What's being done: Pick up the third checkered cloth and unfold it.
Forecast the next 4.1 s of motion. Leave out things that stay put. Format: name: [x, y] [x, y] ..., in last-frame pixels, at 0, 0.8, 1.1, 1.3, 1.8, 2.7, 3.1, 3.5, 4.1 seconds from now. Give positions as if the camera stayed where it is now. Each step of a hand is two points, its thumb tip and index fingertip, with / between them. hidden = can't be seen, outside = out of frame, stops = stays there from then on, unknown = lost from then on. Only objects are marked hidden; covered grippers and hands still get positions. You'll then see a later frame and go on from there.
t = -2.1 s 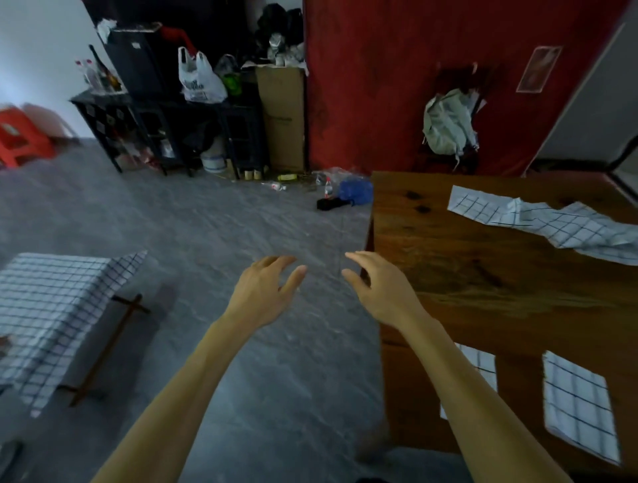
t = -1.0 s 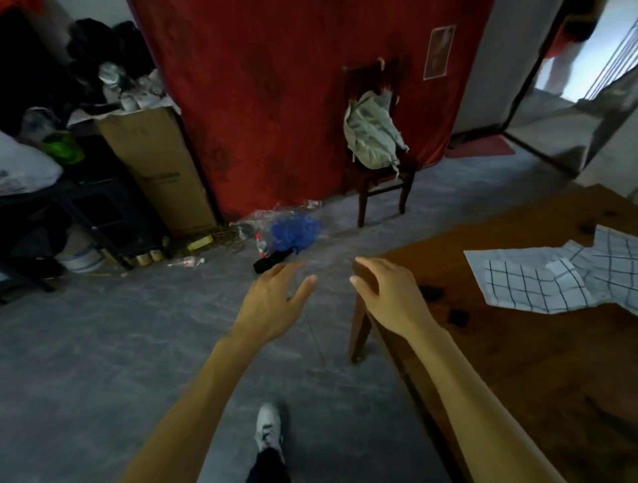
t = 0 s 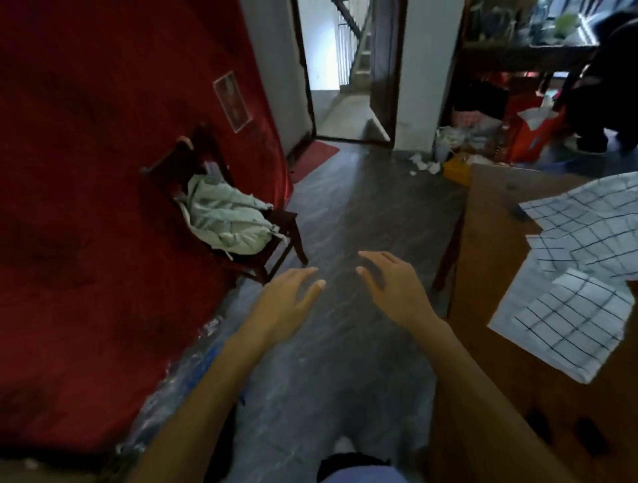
white checkered cloth: [594, 221] [594, 221] [594, 221] [594, 221] [594, 221] [613, 206] [604, 200] outside outside
left hand: [322, 280]/[317, 267] [466, 193]/[474, 194] [510, 205]/[524, 208] [540, 226]/[554, 228] [570, 239]/[591, 232] [613, 223]/[613, 229] outside outside outside
right hand: [358, 268]/[361, 258] [490, 212]/[501, 210] [522, 235]/[535, 237] [550, 253]/[566, 256] [581, 240]/[594, 241] outside/[627, 226] outside outside outside

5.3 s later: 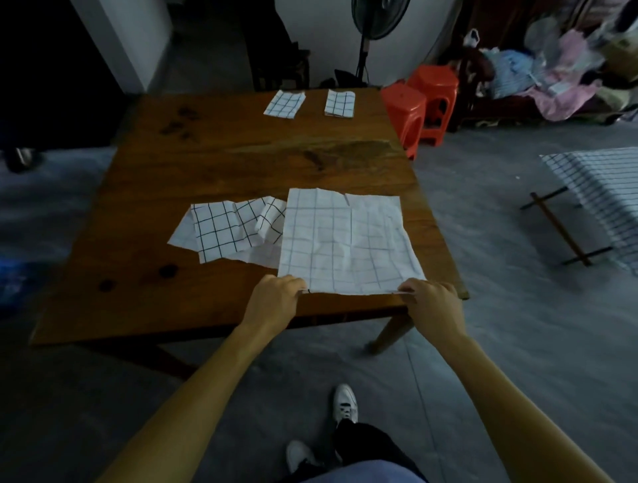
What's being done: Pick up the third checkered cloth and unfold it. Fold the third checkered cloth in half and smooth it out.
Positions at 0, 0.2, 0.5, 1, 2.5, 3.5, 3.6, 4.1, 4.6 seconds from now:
left hand: [299, 285]/[303, 294] [301, 293]/[306, 297] [304, 256]/[306, 259] [304, 192]/[303, 184] [330, 251]/[320, 241] [319, 249]/[303, 233] [320, 249]/[302, 232] [324, 247]/[313, 230] [333, 247]/[325, 226]
right hand: [407, 295]/[401, 295] [405, 301]/[404, 307] [408, 273]/[416, 281] [383, 203]/[391, 203] [352, 249]/[356, 238] [373, 247]/[379, 230] [376, 247]/[382, 231] [353, 248]/[358, 231] [356, 246]/[358, 227]

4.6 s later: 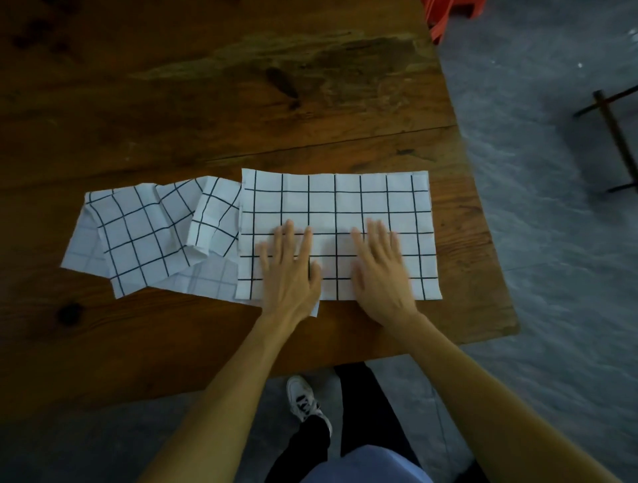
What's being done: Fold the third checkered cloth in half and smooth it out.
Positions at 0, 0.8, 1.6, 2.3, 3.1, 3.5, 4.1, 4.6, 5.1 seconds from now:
white checkered cloth: [337, 235] [334, 237] [341, 239] [347, 266] [401, 276] [501, 173] [524, 124] [487, 109] [436, 77]
left hand: [316, 259]/[304, 225] [326, 302]/[321, 288] [327, 296]/[325, 284] [302, 227]/[314, 174] [365, 140]/[377, 132] [498, 42]/[491, 31] [452, 59]/[440, 73] outside/[507, 3] outside
right hand: [352, 261]/[356, 225] [366, 268]/[376, 232] [350, 283]/[345, 273] [358, 212]/[338, 191] [516, 127]/[484, 115] [603, 39]/[584, 44] outside outside outside

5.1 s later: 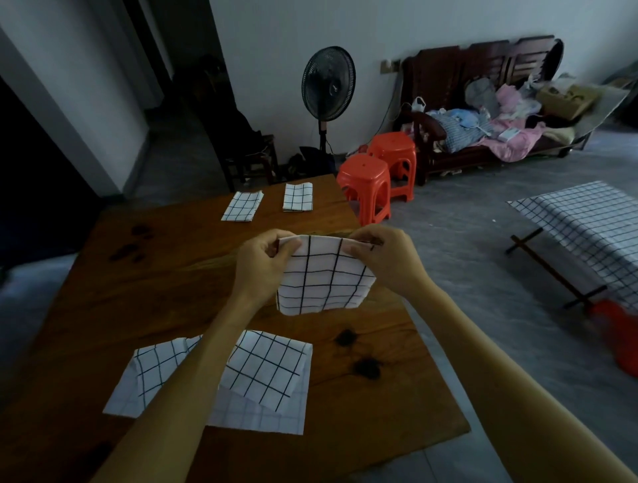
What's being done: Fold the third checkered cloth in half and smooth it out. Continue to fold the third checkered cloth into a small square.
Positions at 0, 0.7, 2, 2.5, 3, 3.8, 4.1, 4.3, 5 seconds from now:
white checkered cloth: [321, 274] [327, 268] [320, 276] [317, 279] [332, 279] [347, 264] [345, 280] [325, 278] [304, 269]
left hand: [298, 240]/[300, 239] [285, 237]/[290, 230] [308, 238]/[308, 227] [304, 238]/[307, 234] [295, 261]/[299, 261] [336, 236]/[325, 216] [337, 235]/[338, 241] [306, 229]/[307, 236] [266, 241]/[270, 244]
right hand: [346, 244]/[348, 242] [354, 237]/[360, 219] [331, 236]/[324, 233] [322, 223]/[318, 224] [337, 203]/[334, 205] [351, 220]/[350, 218] [337, 227]/[339, 223] [354, 243]/[358, 250] [338, 244]/[343, 231]

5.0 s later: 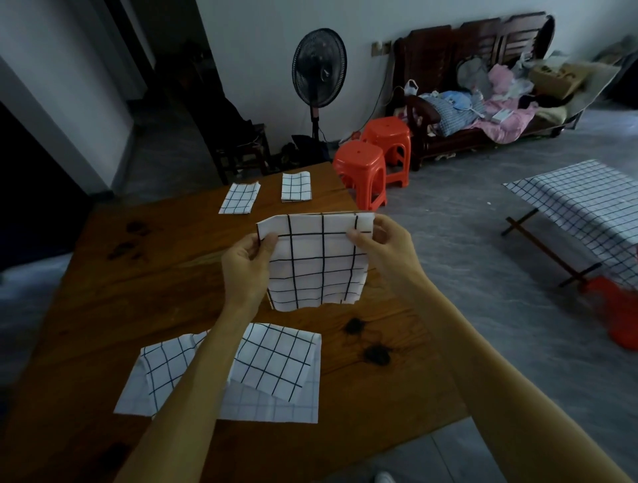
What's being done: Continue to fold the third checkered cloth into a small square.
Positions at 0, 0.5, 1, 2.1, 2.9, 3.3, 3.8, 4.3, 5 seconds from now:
white checkered cloth: [315, 260] [322, 275] [318, 273] [330, 293] [341, 263] [343, 263] [328, 269] [325, 276] [327, 278]
left hand: [275, 233]/[279, 237] [289, 266]/[286, 255] [279, 257]/[282, 242] [321, 252]/[332, 240] [320, 243]/[322, 231] [311, 242]/[309, 238] [309, 242]/[306, 241] [303, 241]/[301, 239] [302, 244]/[300, 244]
right hand: [349, 233]/[353, 220] [346, 241]/[350, 225] [358, 256]/[365, 208] [333, 253]/[326, 252] [353, 229]/[347, 225] [363, 222]/[352, 225] [353, 236]/[350, 228] [356, 238]/[358, 225] [364, 233]/[355, 233]

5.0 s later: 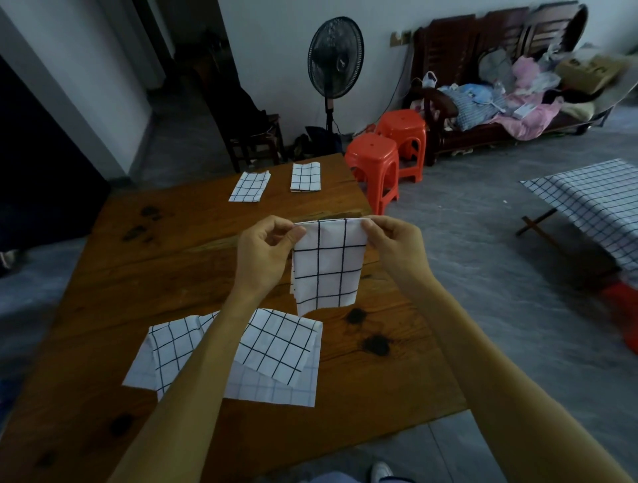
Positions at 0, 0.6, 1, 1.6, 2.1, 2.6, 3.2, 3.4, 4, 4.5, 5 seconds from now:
white checkered cloth: [327, 264] [333, 260] [332, 268] [310, 254] [325, 270] [316, 255] [326, 273] [302, 242] [315, 276] [304, 270] [340, 308]
left hand: [303, 229]/[301, 229] [326, 227]/[328, 222] [331, 223]/[333, 227] [288, 206]/[289, 212] [319, 224]/[320, 229] [293, 207]/[294, 213] [321, 223]/[323, 227] [271, 195]/[272, 196] [318, 230]/[319, 229] [275, 253]/[274, 244] [322, 293]/[320, 285]
right hand: [366, 221]/[356, 221] [342, 223]/[339, 225] [330, 227]/[328, 231] [354, 257]/[357, 268] [321, 232]/[319, 235] [350, 255]/[351, 268] [326, 239]/[332, 256] [349, 260]/[352, 276] [330, 252]/[323, 253] [327, 256]/[317, 260] [369, 294]/[369, 284]

